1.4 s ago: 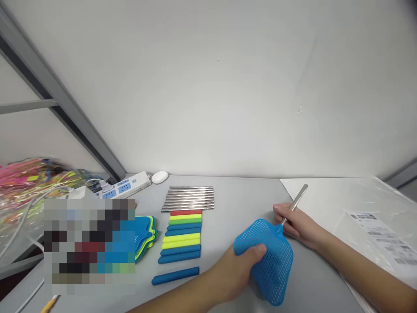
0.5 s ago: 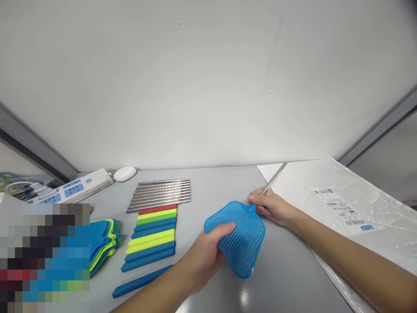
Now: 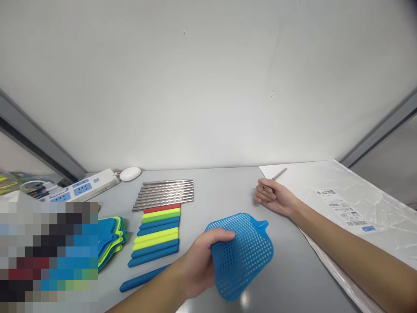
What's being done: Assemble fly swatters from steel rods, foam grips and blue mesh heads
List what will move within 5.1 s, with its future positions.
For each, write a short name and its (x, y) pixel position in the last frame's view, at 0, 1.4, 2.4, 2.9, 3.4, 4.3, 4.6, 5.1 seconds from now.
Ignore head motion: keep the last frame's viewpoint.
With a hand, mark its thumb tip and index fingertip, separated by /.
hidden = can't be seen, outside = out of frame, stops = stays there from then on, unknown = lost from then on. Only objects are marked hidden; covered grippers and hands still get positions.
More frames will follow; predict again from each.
blue mesh swatter head: (240, 254) (92, 244) (114, 251) (99, 270) (67, 278) stops
steel rod: (274, 179) hidden hidden hidden (272, 183) (229, 212) (219, 203) (223, 213)
left hand: (234, 231)/(246, 238) (49, 246)/(71, 224) (106, 227)/(126, 228) (103, 223)/(129, 224) (152, 194)/(169, 193) (209, 218)/(199, 223) (192, 204)/(187, 207) (206, 218)/(200, 222)

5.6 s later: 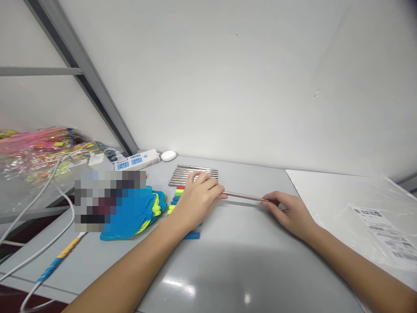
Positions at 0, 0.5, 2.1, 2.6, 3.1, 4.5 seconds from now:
steel rod: (244, 197) (241, 200) (199, 162) (198, 169) (194, 168) hidden
blue foam grip: (190, 236) (190, 236) (193, 233) hidden hidden (228, 226)
row of colored foam grips: (177, 202) (177, 202) (177, 202) (177, 202) (177, 202) (220, 208)
row of steel rods: (194, 175) (194, 175) (194, 175) (194, 175) (194, 175) (219, 175)
left hand: (227, 193)/(222, 194) (227, 198)/(219, 199) (194, 259)/(190, 248) unknown
right hand: (265, 204)/(262, 205) (262, 206)/(262, 211) (209, 162)/(207, 163) (200, 167)/(197, 170) (191, 169)/(194, 171) (207, 182)/(208, 167)

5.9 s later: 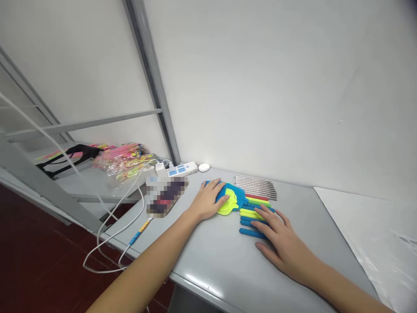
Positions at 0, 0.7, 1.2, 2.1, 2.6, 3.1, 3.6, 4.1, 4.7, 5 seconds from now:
blue mesh swatter head: (210, 193) (205, 193) (203, 194) (192, 200) stops
blue foam grip: (254, 233) (256, 228) (256, 229) (257, 231) (262, 232) (248, 192) (249, 199) (256, 208) (265, 226) (267, 229)
stack of colored mesh heads: (224, 198) (218, 191) (215, 192) (208, 197) stops
left hand: (229, 196)/(228, 184) (250, 207)/(253, 200) (246, 205)/(246, 201) (251, 210)/(250, 213) (266, 239)/(259, 227) (247, 196)/(246, 197) (251, 201)/(242, 206) (261, 214)/(257, 210) (269, 234)/(264, 223) (272, 245)/(267, 225)
right hand: (261, 242)/(252, 226) (266, 232)/(260, 224) (265, 234)/(259, 222) (265, 236)/(263, 230) (267, 230)/(263, 228) (285, 209)/(281, 205) (277, 183)/(273, 185) (252, 176)/(251, 175) (245, 184)/(246, 179) (248, 183)/(249, 180)

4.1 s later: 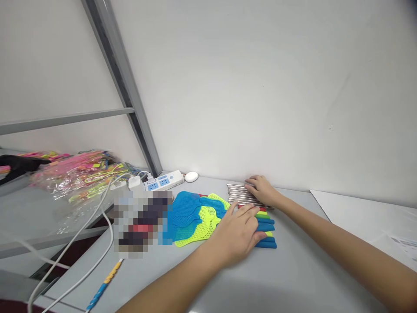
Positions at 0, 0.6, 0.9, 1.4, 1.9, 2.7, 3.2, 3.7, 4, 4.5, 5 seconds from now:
steel rod: hidden hidden hidden hidden (287, 192) (289, 224) (281, 227) (280, 233) (286, 231) (278, 230) (283, 241)
blue foam grip: (259, 228) (272, 250) (274, 253) (272, 251) (271, 247) (264, 231) (254, 225) (263, 233) (266, 232) (252, 228) (263, 241)
row of colored foam grips: (259, 226) (259, 229) (260, 232) stops
row of steel rods: (246, 195) (247, 198) (248, 200) (253, 201) (259, 203) stops
left hand: (267, 236)/(260, 229) (281, 262)/(269, 243) (285, 276)/(272, 246) (285, 287)/(272, 248) (271, 274)/(268, 249) (270, 240)/(258, 236) (259, 233)/(246, 231) (271, 243)/(259, 236) (273, 243)/(265, 236) (261, 232)/(256, 224) (274, 248)/(272, 232)
right hand: (247, 185)/(245, 183) (241, 195)/(240, 188) (244, 194)/(243, 189) (269, 190)/(265, 193) (292, 193)/(290, 195) (295, 227)/(291, 223) (292, 230)/(286, 225) (288, 237)/(281, 229) (290, 236)/(287, 221) (295, 231)/(291, 231) (295, 242)/(293, 245)

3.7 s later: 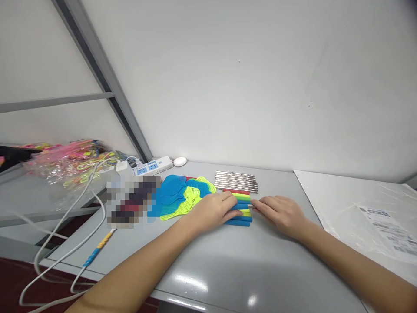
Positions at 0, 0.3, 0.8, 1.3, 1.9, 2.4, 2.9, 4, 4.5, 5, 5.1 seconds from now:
steel rod: (253, 206) (257, 204) (249, 203) (248, 210) (248, 213) (189, 163) (191, 176) (215, 185) (216, 143) (244, 159) (247, 174)
blue foam grip: (236, 206) (238, 205) (224, 202) (226, 208) (228, 210) (177, 173) (180, 183) (202, 189) (202, 165) (241, 180) (241, 194)
blue mesh swatter head: (175, 182) (175, 182) (175, 182) (175, 182) (175, 182) hidden hidden (193, 190) (213, 183) (277, 174) (288, 168)
left hand: (241, 214)/(234, 209) (242, 213)/(237, 209) (231, 204)/(229, 199) (233, 212)/(237, 202) (242, 217)/(227, 211) (186, 174)/(180, 176) (195, 183)/(180, 186) (207, 192)/(204, 194) (215, 160)/(215, 166) (252, 174)/(249, 184) (251, 188)/(247, 200)
right hand: (259, 209)/(253, 203) (260, 208)/(258, 196) (265, 204)/(263, 204) (262, 212)/(259, 214) (259, 218)/(255, 215) (264, 213)/(259, 211) (264, 213)/(260, 215) (264, 212)/(260, 216) (262, 211)/(256, 210) (289, 176)/(288, 182) (297, 171)/(302, 183)

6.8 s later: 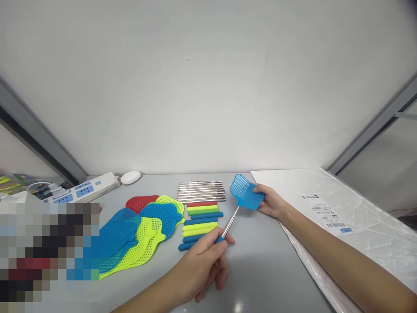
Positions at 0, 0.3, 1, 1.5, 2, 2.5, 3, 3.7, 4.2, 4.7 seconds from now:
steel rod: (229, 224) (229, 225) (226, 230) (224, 232) (224, 240) (213, 262) (214, 261) (216, 260) (215, 249) (220, 249)
blue foam grip: (217, 243) (217, 243) (214, 249) (192, 288) (190, 287) outside outside outside outside (197, 312)
blue mesh swatter head: (247, 192) (247, 192) (244, 196) (243, 199) (249, 204) (243, 218) (244, 216) (240, 212) (235, 200) (243, 201)
left hand: (226, 241)/(234, 245) (223, 241)/(232, 247) (225, 243)/(228, 255) (222, 230)/(219, 254) (222, 238)/(220, 262) (228, 241)/(225, 263) (228, 239)/(226, 261) (228, 238)/(227, 259) (227, 232)/(229, 250) (233, 234)/(231, 256)
right hand: (252, 190)/(251, 191) (252, 191)/(252, 191) (248, 195)/(258, 203) (247, 201)/(248, 206) (250, 212)/(247, 209) (244, 233)/(233, 222) (244, 224)/(233, 217) (243, 213)/(239, 212) (224, 223)/(231, 240) (222, 225)/(237, 236)

